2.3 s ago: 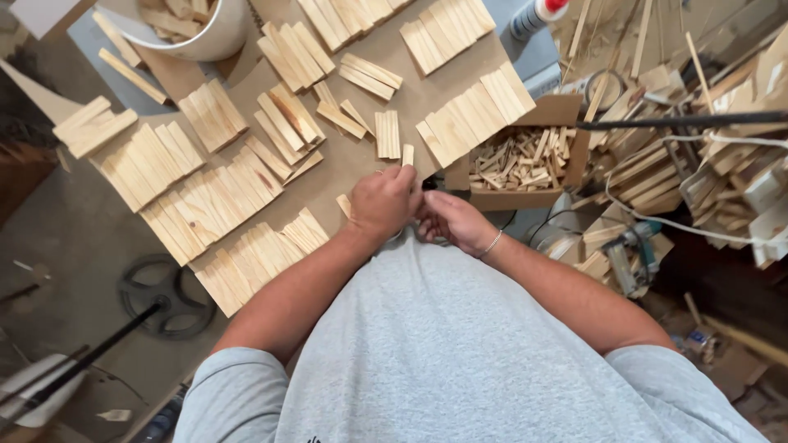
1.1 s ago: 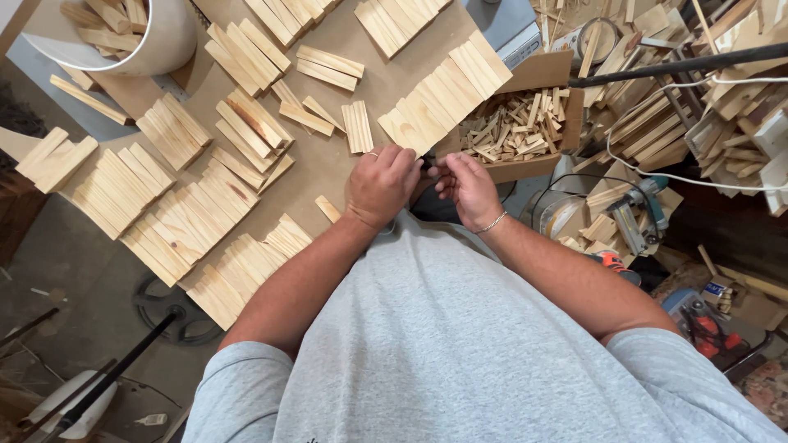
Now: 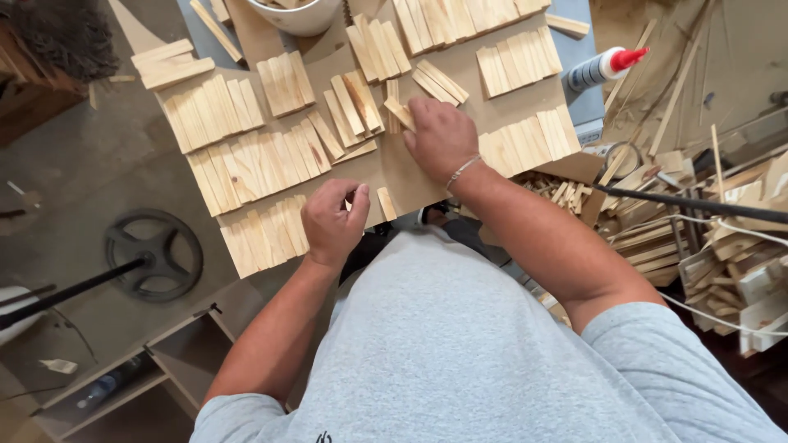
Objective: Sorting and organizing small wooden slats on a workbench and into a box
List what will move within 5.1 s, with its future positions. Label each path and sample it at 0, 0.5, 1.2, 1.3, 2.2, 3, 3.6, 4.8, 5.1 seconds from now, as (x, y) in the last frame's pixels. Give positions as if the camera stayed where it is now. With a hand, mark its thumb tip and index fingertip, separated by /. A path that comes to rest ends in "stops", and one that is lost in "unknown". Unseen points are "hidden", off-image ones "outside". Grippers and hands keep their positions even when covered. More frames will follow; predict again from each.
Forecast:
small pine slat: (421, 156) (424, 187) (450, 190) (454, 192) (455, 173) (462, 167) stops
small pine slat: (400, 116) (412, 197) (449, 155) (451, 155) (437, 185) (440, 180) (463, 187) (474, 102) (477, 80)
left hand: (365, 185)/(364, 191) (407, 194)/(408, 191) (470, 164)/(450, 147) (472, 173)/(453, 145) (441, 191)/(440, 172) (444, 186)/(446, 166) (453, 189)/(458, 178) (436, 148)/(432, 145) (436, 149)/(432, 139)
right hand: (403, 132)/(415, 116) (431, 197)/(428, 190) (462, 197)/(459, 203) (465, 199)/(461, 205) (471, 198)/(468, 197) (466, 201)/(462, 198) (479, 193)/(482, 182) (478, 94)/(492, 99) (490, 95)/(497, 97)

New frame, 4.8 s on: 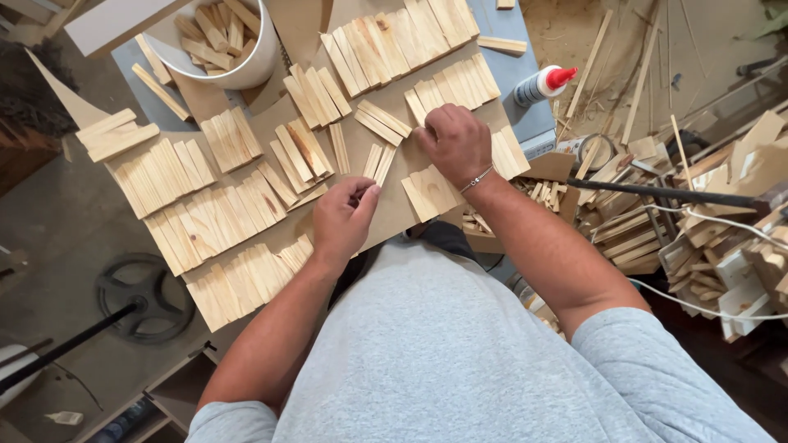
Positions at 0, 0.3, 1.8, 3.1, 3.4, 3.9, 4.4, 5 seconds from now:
small pine slat: (413, 137) (413, 115) stops
small bunch of thin slats: (378, 164) (378, 164) hidden (367, 184) (354, 218) (381, 234) (343, 197) (235, 274)
thin pine slat: hidden hidden hidden hidden hidden hidden (429, 212) (331, 247)
left hand: (379, 189)/(376, 184) (377, 191)/(373, 181) (429, 134)/(423, 118) (377, 205)/(364, 199) (346, 230)/(352, 219) (386, 243)/(389, 241) (342, 204)/(350, 197) (235, 269)/(233, 262)
right hand: (418, 127)/(432, 130) (426, 129)/(435, 129) (473, 170)/(471, 165) (384, 155)/(397, 139) (365, 164)/(383, 151) (391, 228)/(395, 224) (417, 225)/(436, 229) (343, 254)/(348, 243)

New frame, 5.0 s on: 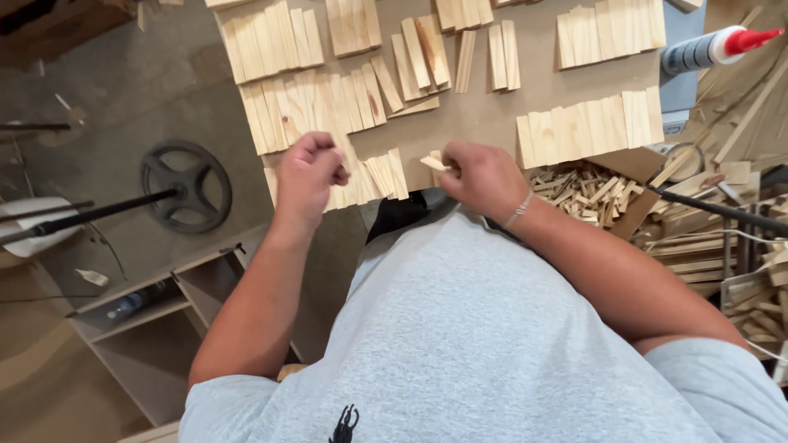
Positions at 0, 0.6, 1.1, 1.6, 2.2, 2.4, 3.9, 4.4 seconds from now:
small bunch of thin slats: (346, 155) (411, 170) (417, 170) (401, 161) (403, 167) (403, 167) (403, 167) hidden
thin pine slat: (435, 162) (433, 138) (433, 138) (433, 138) (433, 138) (434, 141) hidden hidden
left hand: (338, 155)/(337, 146) (412, 172)/(416, 178) (405, 208)/(395, 175) (406, 205)/(397, 178) (409, 199)/(398, 171) (411, 199)/(404, 170) (424, 195)/(421, 165) (422, 186)/(419, 169)
right hand: (441, 175)/(448, 166) (420, 187)/(427, 171) (429, 173)/(426, 159) (413, 171)/(411, 161) (418, 179)/(418, 177) (449, 150)/(449, 142) (439, 199)/(443, 172) (428, 180)/(432, 166)

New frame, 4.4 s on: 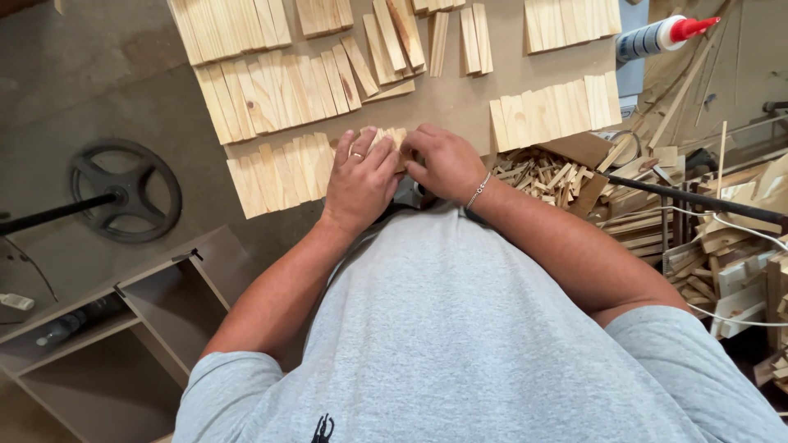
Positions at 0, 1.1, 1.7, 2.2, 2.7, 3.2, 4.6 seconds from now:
thin pine slat: hidden (443, 126) (488, 128) (491, 135) (483, 134) stops
left hand: (400, 170)/(397, 153) (434, 164)/(429, 136) (477, 159)/(489, 129) (491, 163)/(501, 120) (490, 165)/(506, 124) (473, 173)/(479, 150) (471, 198)/(479, 154)
right hand: (405, 165)/(409, 150) (459, 191)/(476, 194) (485, 201)/(490, 205) (495, 202)/(501, 205) (501, 230)/(502, 232) (681, 402)/(646, 366) outside

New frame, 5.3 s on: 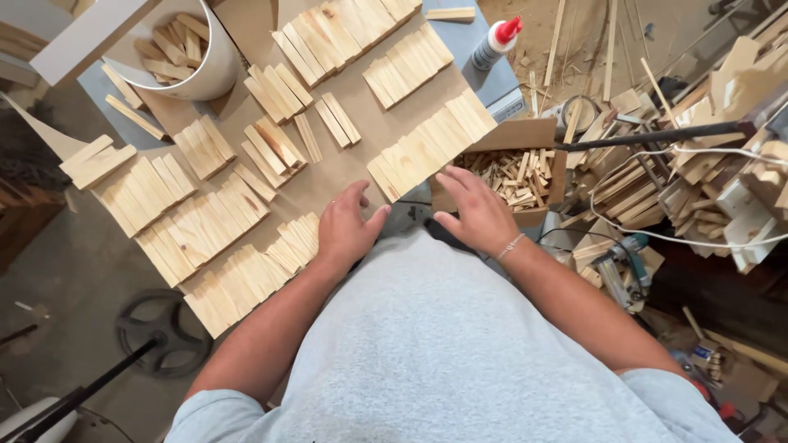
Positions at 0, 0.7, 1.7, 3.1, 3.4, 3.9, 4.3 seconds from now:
large bundle of pine slats: (408, 162) (391, 166) (391, 170) (375, 175) (212, 78) hidden hidden
left hand: (389, 212)/(367, 185) (401, 184)/(363, 167) (429, 192)/(381, 162) (344, 163)/(346, 149) (170, 60)/(194, 72) (213, 143)/(218, 134) (417, 193)/(415, 165)
right hand: (435, 217)/(437, 177) (444, 216)/(425, 178) (433, 198)/(424, 196) (346, 166)/(347, 156) (180, 66)/(194, 59) (339, 202)/(332, 200) (458, 173)/(460, 158)

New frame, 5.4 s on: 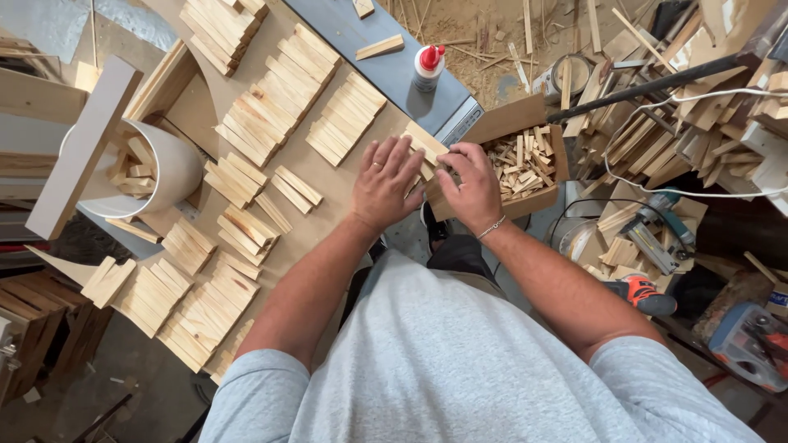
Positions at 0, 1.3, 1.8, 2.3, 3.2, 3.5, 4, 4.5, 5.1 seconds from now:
small bundle of pine slats: (412, 153) (394, 210) (393, 223) (127, 155) hidden hidden hidden hidden hidden
small pine slat: (321, 150) (321, 150) (321, 150) (321, 150) (355, 171) (402, 166) (418, 158) stops
left hand: (427, 184)/(422, 153) (386, 219)/(373, 209) (392, 230)/(375, 217) (126, 146)/(108, 165) (369, 190)/(350, 166) (419, 192)/(402, 166) (436, 178)/(418, 155) (437, 171)/(418, 156) (439, 166)/(424, 147)
right hand: (439, 169)/(440, 158) (404, 209)/(398, 200) (396, 218)/(394, 209) (412, 218)/(409, 215) (435, 213)/(429, 211) (458, 172)/(458, 163) (442, 149)/(443, 142) (440, 151)/(441, 144) (444, 145)/(440, 142)

